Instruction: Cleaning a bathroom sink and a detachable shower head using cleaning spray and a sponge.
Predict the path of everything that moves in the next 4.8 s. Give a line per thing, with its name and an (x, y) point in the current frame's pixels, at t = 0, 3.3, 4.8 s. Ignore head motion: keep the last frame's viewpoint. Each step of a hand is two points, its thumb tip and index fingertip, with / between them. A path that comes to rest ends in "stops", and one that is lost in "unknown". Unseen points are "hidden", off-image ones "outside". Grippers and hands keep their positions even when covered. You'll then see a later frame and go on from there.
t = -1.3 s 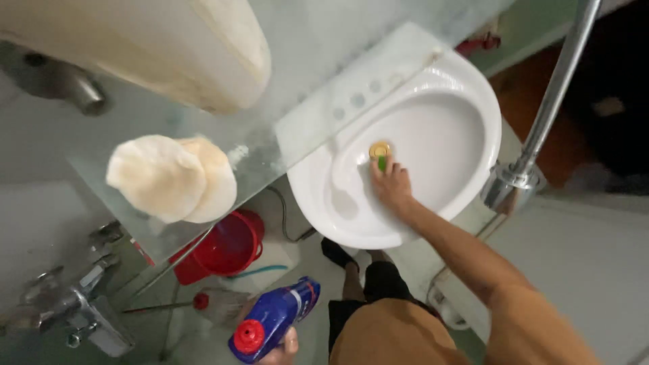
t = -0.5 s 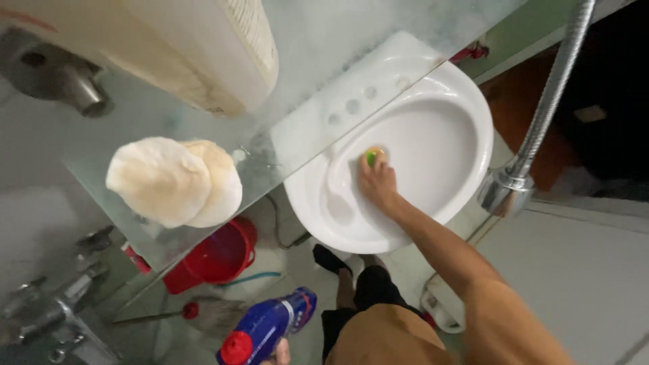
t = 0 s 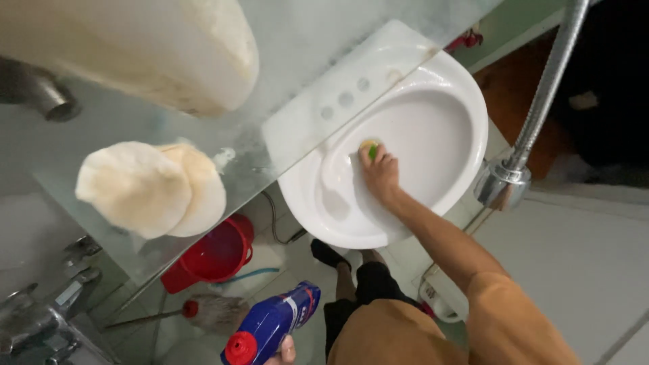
green scrub sponge: (373, 152) (325, 101) (418, 223)
blue cleaner bottle with red cap: (274, 320) (297, 287) (374, 322)
left hand: (282, 333)/(269, 317) (303, 303)/(287, 293) (394, 331)/(361, 314)
right hand: (369, 165)/(367, 143) (319, 117)/(318, 96) (401, 229)/(402, 209)

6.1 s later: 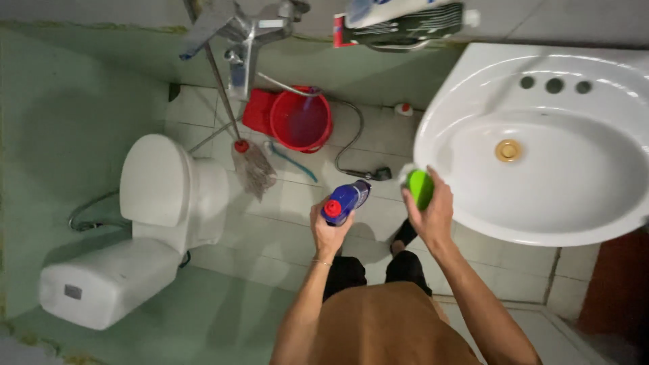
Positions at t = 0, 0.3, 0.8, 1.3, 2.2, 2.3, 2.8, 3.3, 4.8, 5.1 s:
green scrub sponge: (419, 188) (368, 200) (338, 189) (346, 183) stops
blue cleaner bottle with red cap: (345, 201) (313, 208) (297, 191) (309, 180) (325, 170) (327, 167) (344, 159) stops
dark grey handheld shower head: (377, 174) (377, 174) (377, 174) (374, 173) (380, 159) (385, 168) (409, 213) (419, 251) (412, 188) (418, 211)
chrome mixer tap lever: (206, 30) (206, 30) hidden hidden hidden hidden hidden (283, 50) (250, 51) (250, 51)
left hand: (352, 213)/(332, 197) (316, 218)/(303, 202) (300, 198)/(290, 189) (307, 193)/(298, 179) (321, 173)/(319, 169) (328, 178)/(319, 164) (334, 176)/(322, 156) (256, 54)/(280, 72) (390, 202)/(380, 201) (393, 222)/(388, 211)
right hand: (406, 191)/(432, 168) (365, 201)/(385, 194) (350, 202)/(355, 199) (367, 178)/(368, 181) (374, 169)/(375, 172) (377, 175)/(381, 176) (400, 226)/(418, 222) (406, 259)/(429, 254) (430, 134)/(435, 120) (414, 97)/(422, 88)

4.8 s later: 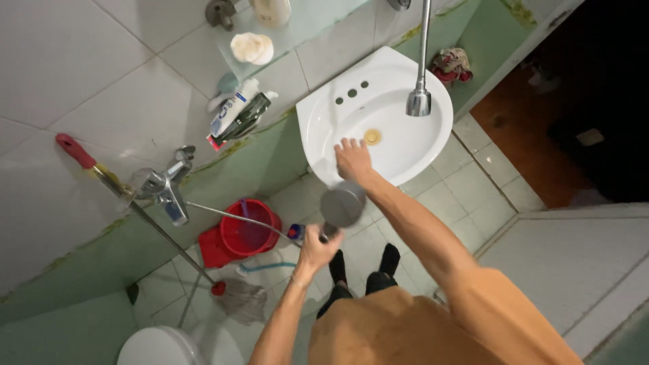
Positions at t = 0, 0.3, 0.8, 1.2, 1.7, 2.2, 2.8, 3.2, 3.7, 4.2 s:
dark grey handheld shower head: (343, 205) (348, 218) (367, 171) (451, 177) (410, 219) (362, 216) (347, 182) (378, 160) (382, 152) (416, 158)
left hand: (340, 231)/(334, 236) (345, 244)/(337, 237) (375, 199)/(370, 203) (407, 201)/(414, 179) (406, 130)/(400, 120) (336, 164)/(349, 168) (332, 170)/(328, 165) (336, 170)/(323, 163) stops
right hand: (343, 159)/(339, 147) (312, 140)/(313, 130) (371, 140)/(360, 137) (428, 190)/(449, 173) (412, 234)/(426, 197) (371, 234)/(378, 196) (350, 201)/(369, 167) (374, 179)/(402, 148) (373, 170)/(408, 138) (441, 160)/(434, 141)

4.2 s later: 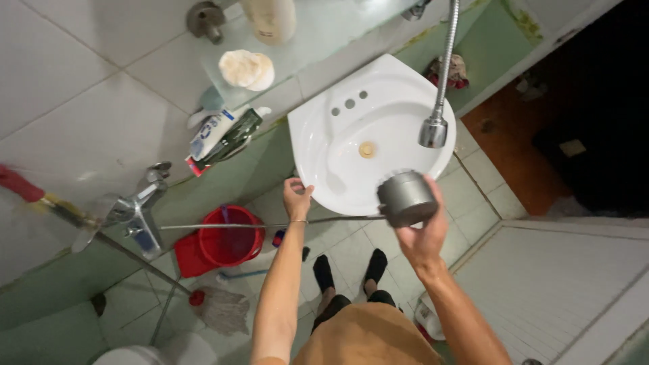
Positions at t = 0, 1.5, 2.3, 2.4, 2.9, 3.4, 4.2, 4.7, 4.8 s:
dark grey handheld shower head: (407, 199) outside outside outside outside outside (535, 3) outside (564, 1)
chrome flexible faucet spout: (434, 128) (431, 101) (475, 84) (475, 84) (475, 84) (454, 87) (442, 102) (462, 105) (464, 108)
left hand: (313, 187)/(300, 181) (433, 125)/(420, 88) (489, 110)/(479, 102) (493, 113)/(484, 106) (497, 99)/(481, 90) (466, 89)/(454, 88) (455, 94)/(444, 90) (481, 100)/(451, 86) (486, 114)/(450, 95)
right hand: (433, 200)/(423, 175) (597, 50)/outside outside outside (613, 12)/outside outside (526, 29)/outside (537, 33)/outside (550, 36)/outside

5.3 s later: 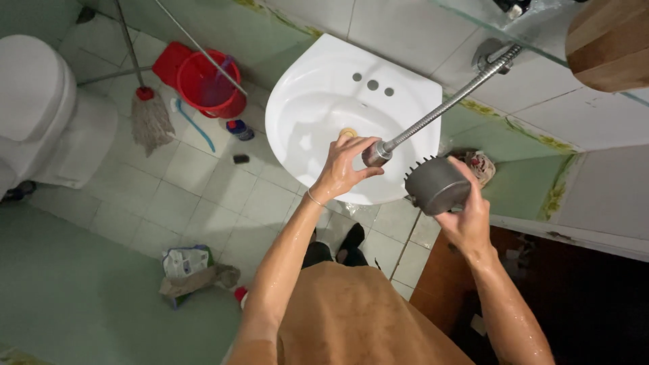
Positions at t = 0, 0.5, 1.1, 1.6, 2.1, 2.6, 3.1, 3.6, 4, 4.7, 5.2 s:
dark grey handheld shower head: (437, 187) (411, 198) (419, 204) (410, 204) (416, 209) (442, 196) (457, 186) (570, 100) (510, 86) (509, 132) (505, 202)
chrome flexible faucet spout: (379, 152) (379, 147) (375, 143) (363, 138) (374, 146) (399, 136) (412, 124) (398, 127) stops
left hand: (383, 176)/(379, 141) (384, 167)/(379, 136) (362, 142)/(377, 138) (349, 125)/(369, 139) (384, 174)/(385, 163) (421, 147)/(419, 132) (435, 130)/(428, 116) (416, 152)/(407, 107) (340, 164)/(337, 138) (258, 208)/(253, 205) (258, 216)/(252, 212)
right hand: (423, 200)/(455, 159) (399, 212)/(429, 174) (392, 211)/(431, 184) (380, 214)/(427, 183) (394, 218)/(436, 185) (414, 204)/(465, 174) (428, 192)/(482, 165) (515, 144)/(577, 97) (475, 135)/(527, 76) (469, 173)/(514, 109) (464, 215)/(525, 181)

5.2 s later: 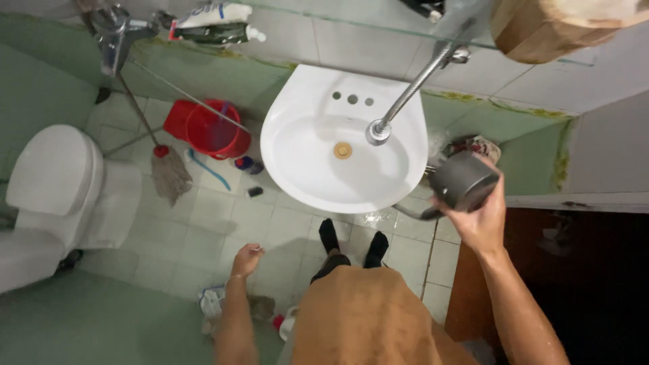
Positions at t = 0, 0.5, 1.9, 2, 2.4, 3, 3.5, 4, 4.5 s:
dark grey handheld shower head: (463, 181) (521, 158) (443, 203) (436, 211) (391, 239) (324, 246) (269, 235) (217, 202) (201, 171)
left hand: (265, 248)/(259, 246) (263, 252)/(258, 248) (259, 276)/(255, 273) (251, 268)/(247, 265) (200, 246)/(202, 241) (267, 258)/(276, 235) (251, 247)/(256, 234) (209, 221)/(218, 213) (198, 189)/(206, 186)
right hand: (430, 201)/(475, 158) (480, 162)/(534, 143) (422, 214)/(450, 195) (415, 219)/(445, 202) (369, 237)/(398, 235) (303, 239)/(334, 246) (250, 233)/(282, 236) (191, 197)/(226, 203) (170, 166)/(206, 173)

